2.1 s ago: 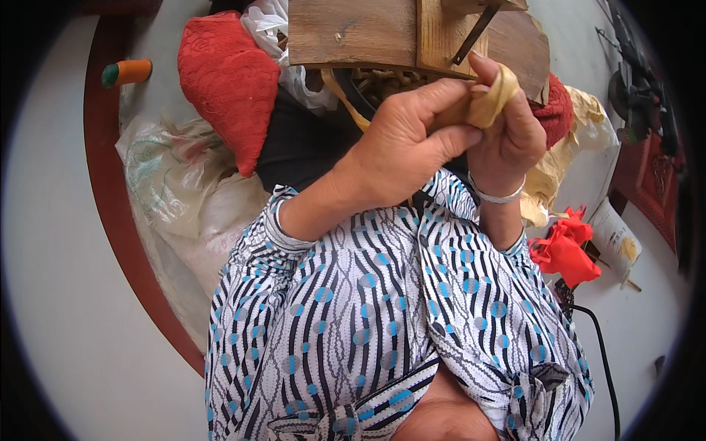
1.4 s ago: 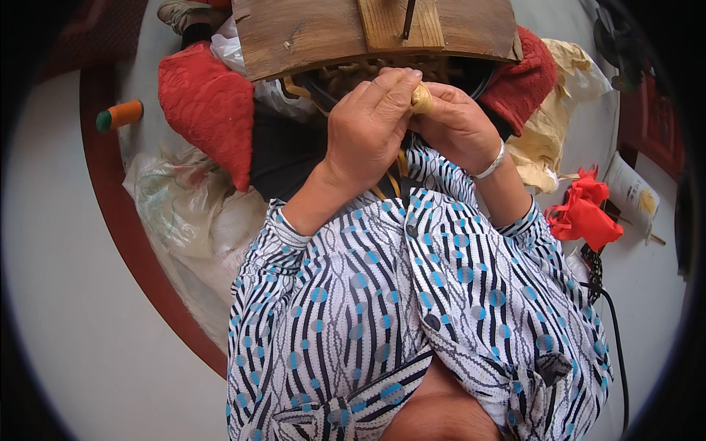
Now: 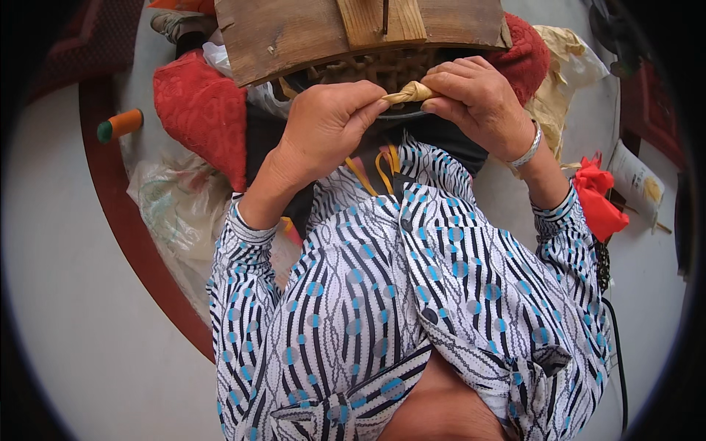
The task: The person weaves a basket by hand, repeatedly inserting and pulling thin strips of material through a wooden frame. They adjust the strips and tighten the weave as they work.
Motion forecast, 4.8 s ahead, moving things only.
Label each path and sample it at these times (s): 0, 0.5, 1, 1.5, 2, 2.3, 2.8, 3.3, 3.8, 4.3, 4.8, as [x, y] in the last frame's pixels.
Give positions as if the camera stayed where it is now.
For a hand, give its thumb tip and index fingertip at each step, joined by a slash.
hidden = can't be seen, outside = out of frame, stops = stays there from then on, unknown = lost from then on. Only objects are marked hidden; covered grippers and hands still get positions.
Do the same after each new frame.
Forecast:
long pale yellow strip: [406, 94] [392, 25] [342, 8] [380, 89] [267, 114] [358, 143] [484, 300] [585, 290] [510, 98] [473, 54] [422, 93]
left hand: [379, 108]/[380, 101] [362, 27]/[370, 26] [342, 9]/[336, 5] [355, 101]/[348, 104] [510, 228]/[485, 178] [309, 117]/[316, 112] [380, 267]/[345, 226] [498, 266]/[520, 248] [476, 98]/[486, 85] [470, 90]/[476, 65] [394, 109]/[404, 88]
right hand: [425, 109]/[432, 93] [429, 22]/[422, 20] [413, 18]/[408, 8] [370, 51]/[387, 52] [473, 295]/[439, 276] [409, 204]/[388, 185] [603, 402]/[601, 403] [636, 321]/[633, 309] [497, 91]/[473, 63] [462, 53]/[459, 28] [418, 96]/[425, 94]

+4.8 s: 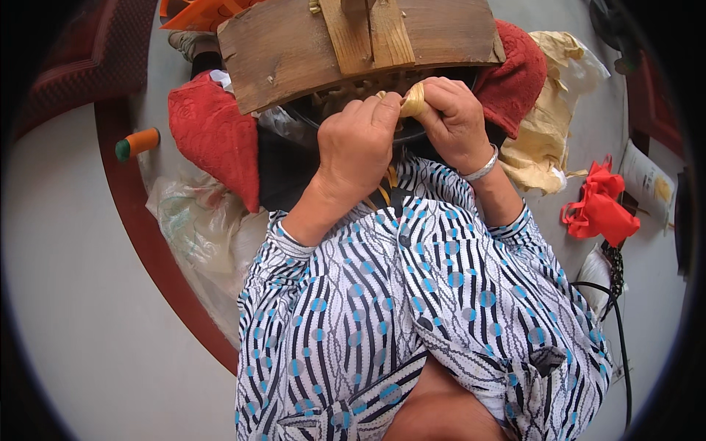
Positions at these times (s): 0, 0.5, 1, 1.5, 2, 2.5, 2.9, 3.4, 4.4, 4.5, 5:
long pale yellow strip: [413, 100] [404, 111] [400, 101] [402, 116] [389, 112] [379, 53] [371, 29] [332, 23] [368, 85] [369, 85] [386, 135]
short knotted yellow piece: hidden hidden hidden hidden hidden hidden hidden [395, 33] [390, 102] [400, 90] hidden
left hand: [390, 117]/[397, 98] [405, 129]/[403, 90] [404, 110]/[391, 115] [368, 140]/[374, 132] [371, 121]/[375, 105] [349, 59]/[356, 55] [338, 30]/[344, 30] [327, 24]/[323, 22] [380, 98]/[379, 92] [374, 100]/[373, 101] [378, 89]/[373, 106]
right hand: [409, 104]/[416, 102] [409, 109]/[385, 109] [408, 106]/[402, 100] [460, 78]/[442, 66] [406, 113]/[397, 95] [420, 46]/[411, 39] [415, 26]/[408, 23] [407, 31]/[406, 21] [403, 105]/[401, 94] [409, 96]/[404, 73] [392, 136]/[398, 137]

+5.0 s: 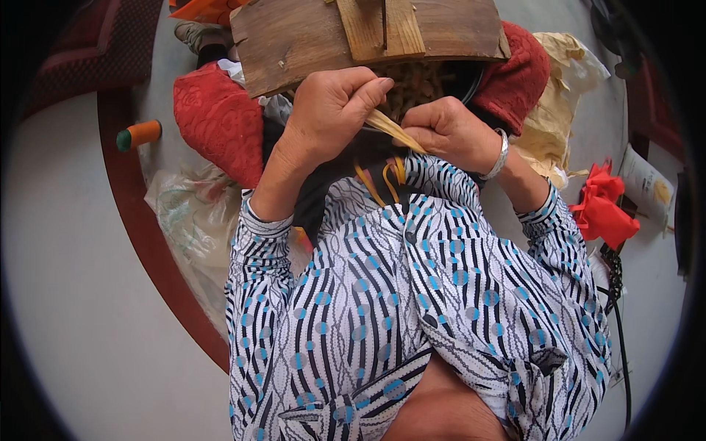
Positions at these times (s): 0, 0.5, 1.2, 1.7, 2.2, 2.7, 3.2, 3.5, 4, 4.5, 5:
long pale yellow strip: [394, 130] [425, 52] [414, 82] [411, 77] [406, 82] [391, 49] [362, 22] [348, 22] [372, 68] [345, 79] [396, 116]
short knotted yellow piece: hidden hidden hidden hidden hidden hidden [397, 31] [395, 60] [400, 65] [482, 384] hidden
left hand: [388, 84]/[382, 101] [431, 79]/[433, 64] [410, 97]/[413, 65] [385, 91]/[395, 99] [391, 92]/[391, 81] [369, 57]/[376, 48] [357, 20]/[352, 12] [361, 33]/[365, 24] [381, 74]/[387, 86] [342, 94]/[366, 79] [384, 125]/[388, 131]
right hand: [400, 132]/[406, 133] [416, 54]/[404, 41] [418, 78]/[391, 74] [418, 60]/[409, 55] [413, 87]/[410, 61] [427, 45]/[408, 38] [414, 30]/[405, 16] [419, 59]/[407, 34] [411, 74]/[409, 61] [455, 327]/[437, 305] [419, 114]/[412, 74]

